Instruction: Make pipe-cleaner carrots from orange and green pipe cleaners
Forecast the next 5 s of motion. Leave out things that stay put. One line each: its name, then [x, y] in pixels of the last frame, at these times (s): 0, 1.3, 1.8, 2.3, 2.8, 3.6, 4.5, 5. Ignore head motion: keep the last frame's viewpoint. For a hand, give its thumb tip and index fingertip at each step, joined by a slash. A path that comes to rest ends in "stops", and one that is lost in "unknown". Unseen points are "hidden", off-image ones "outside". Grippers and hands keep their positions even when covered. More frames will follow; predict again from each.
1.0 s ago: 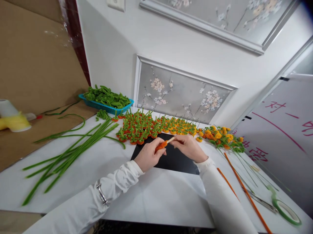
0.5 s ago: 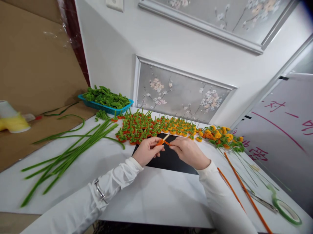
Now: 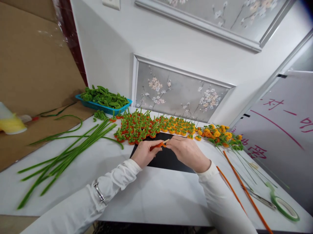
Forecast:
orange pipe cleaner: [159, 146] [161, 144] [165, 149] [160, 142] [160, 145] [163, 147] [160, 146] [161, 145]
left hand: [161, 148]/[165, 142] [160, 146]/[164, 140] [164, 152]/[170, 148] [162, 146]/[165, 136] [160, 147]/[165, 141] [162, 146]/[164, 153] [161, 148]/[160, 147] [161, 148]/[165, 145]
right hand: [169, 145]/[168, 148] [170, 146]/[169, 150] [169, 142]/[168, 146] [171, 144]/[170, 151] [165, 146]/[169, 148] [167, 144]/[167, 146] [167, 144]/[164, 146] [168, 147]/[164, 141]

